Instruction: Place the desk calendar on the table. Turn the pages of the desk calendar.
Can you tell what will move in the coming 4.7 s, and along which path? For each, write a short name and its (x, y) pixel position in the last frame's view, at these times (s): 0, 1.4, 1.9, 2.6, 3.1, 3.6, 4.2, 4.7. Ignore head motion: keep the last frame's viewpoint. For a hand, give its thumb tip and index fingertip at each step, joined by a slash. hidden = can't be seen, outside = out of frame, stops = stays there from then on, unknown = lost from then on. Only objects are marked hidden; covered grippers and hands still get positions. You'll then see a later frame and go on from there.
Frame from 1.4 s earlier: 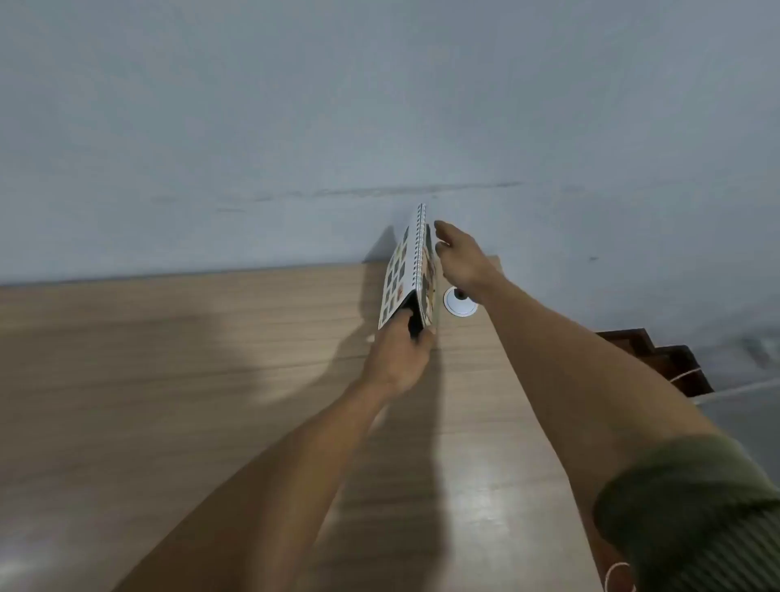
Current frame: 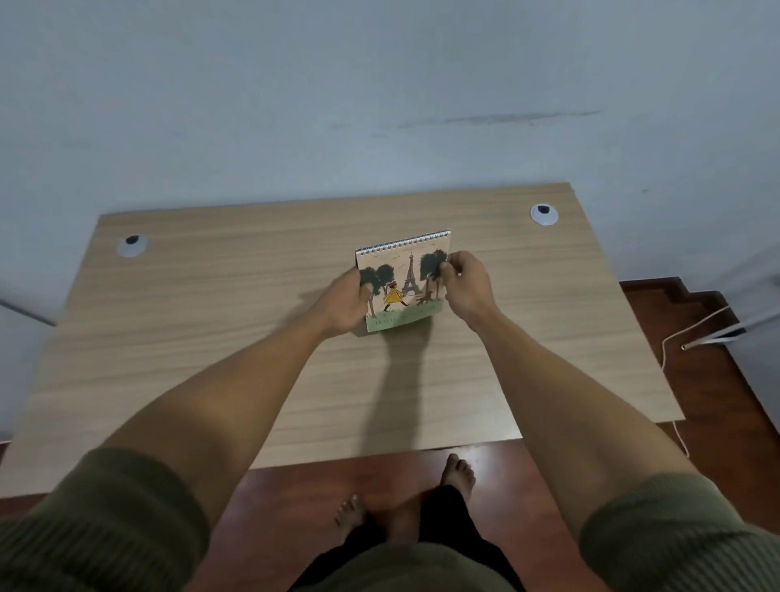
spiral-bound illustrated desk calendar: (405, 282) (333, 319) (337, 324) (336, 325) (333, 313) (329, 312) (328, 311) (335, 310)
left hand: (366, 284)/(373, 279) (282, 334)/(296, 309) (282, 334)/(301, 310) (282, 335)/(300, 316) (292, 322)/(300, 307) (293, 319)/(304, 302) (295, 318)/(305, 305) (293, 316)/(302, 298)
right hand: (448, 263)/(442, 267) (360, 344)/(379, 339) (376, 346)/(386, 335) (368, 329)/(374, 330) (368, 246)/(340, 262) (347, 280)/(336, 256) (326, 286)/(314, 275) (358, 323)/(386, 303)

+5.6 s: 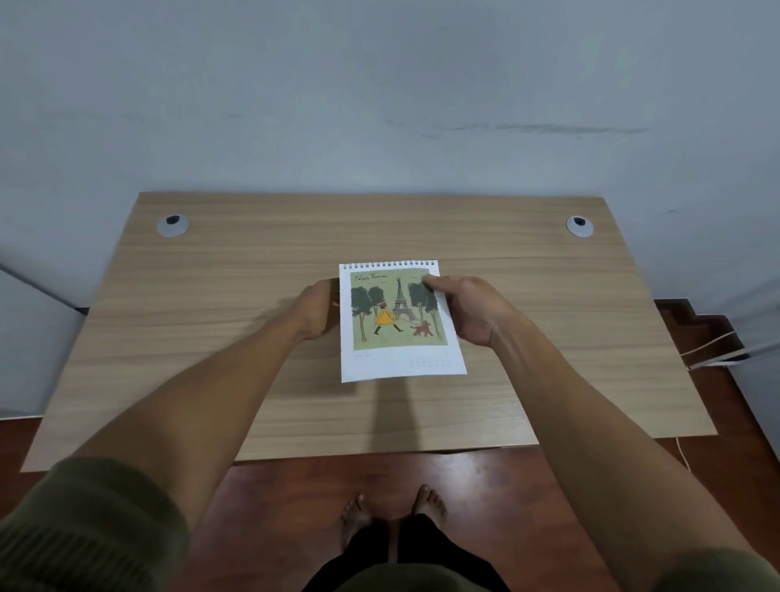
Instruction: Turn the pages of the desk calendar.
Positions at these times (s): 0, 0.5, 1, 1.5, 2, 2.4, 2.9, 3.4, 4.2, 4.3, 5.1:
left hand: (341, 306)/(346, 302) (347, 307)/(356, 296) (346, 308)/(357, 296) (347, 307)/(357, 296) (348, 308)/(356, 295) (344, 319)/(355, 299) (341, 330)/(358, 306) (349, 309)/(355, 300) (347, 307)/(356, 298) (347, 307)/(355, 297) (341, 318)/(353, 299)
right hand: (426, 280)/(418, 289) (434, 226)/(441, 215) (405, 244)/(403, 246) (385, 289)/(392, 278) (424, 314)/(435, 301) (413, 327)/(434, 326) (424, 317)/(441, 324) (437, 237)/(435, 239) (405, 248)/(399, 252) (406, 243)/(412, 271) (414, 321)/(437, 310)

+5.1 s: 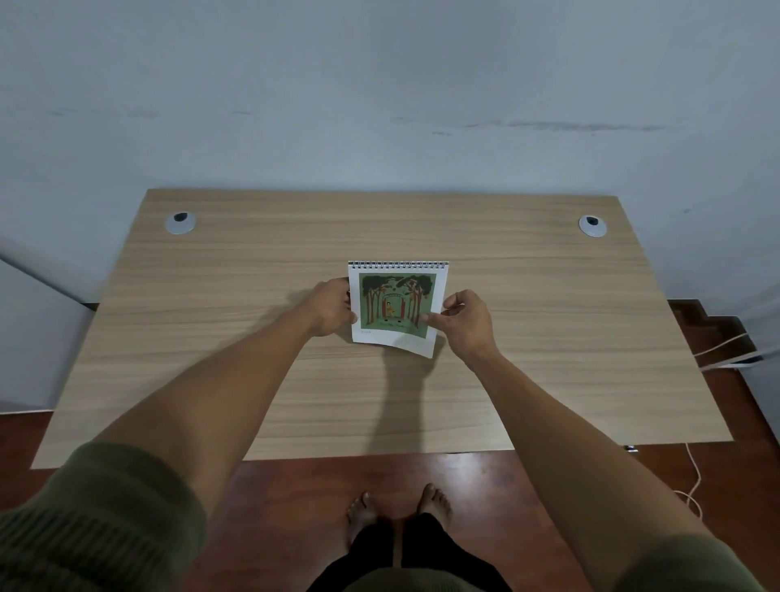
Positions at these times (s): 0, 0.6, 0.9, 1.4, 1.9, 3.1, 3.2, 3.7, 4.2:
right hand: (424, 323)/(447, 312) (433, 316)/(444, 320) (441, 267)/(431, 276) (429, 258)/(409, 249) (438, 296)/(444, 276) (430, 315)/(444, 316) (429, 301)/(440, 312) (414, 258)/(402, 234) (406, 286)/(405, 230)

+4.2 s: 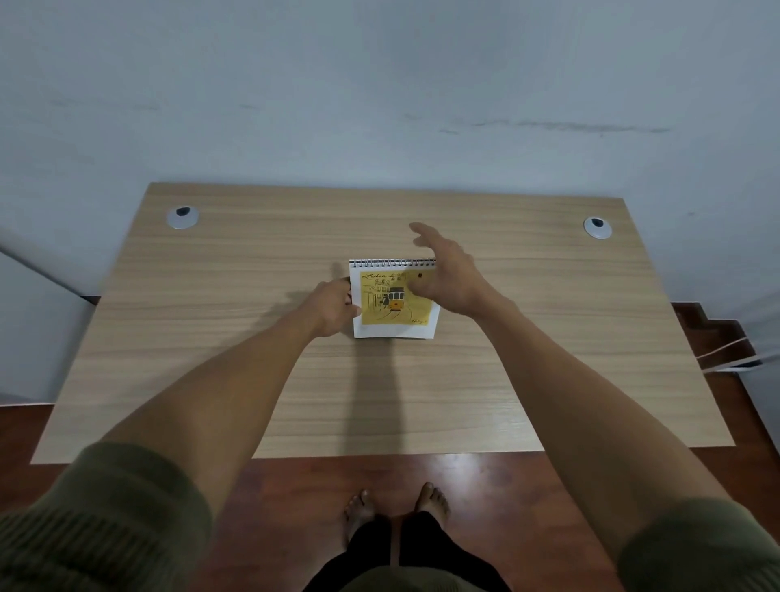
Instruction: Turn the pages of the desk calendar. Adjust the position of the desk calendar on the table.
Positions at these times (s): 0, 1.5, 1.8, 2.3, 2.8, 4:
spiral-bound illustrated desk calendar: (396, 299) (391, 299) (393, 295) (393, 296) (395, 295) (394, 265)
right hand: (412, 286)/(412, 230) (453, 244)/(422, 250) (426, 272)/(410, 236) (408, 266)/(403, 264) (420, 293)/(449, 252) (420, 292)/(418, 286)

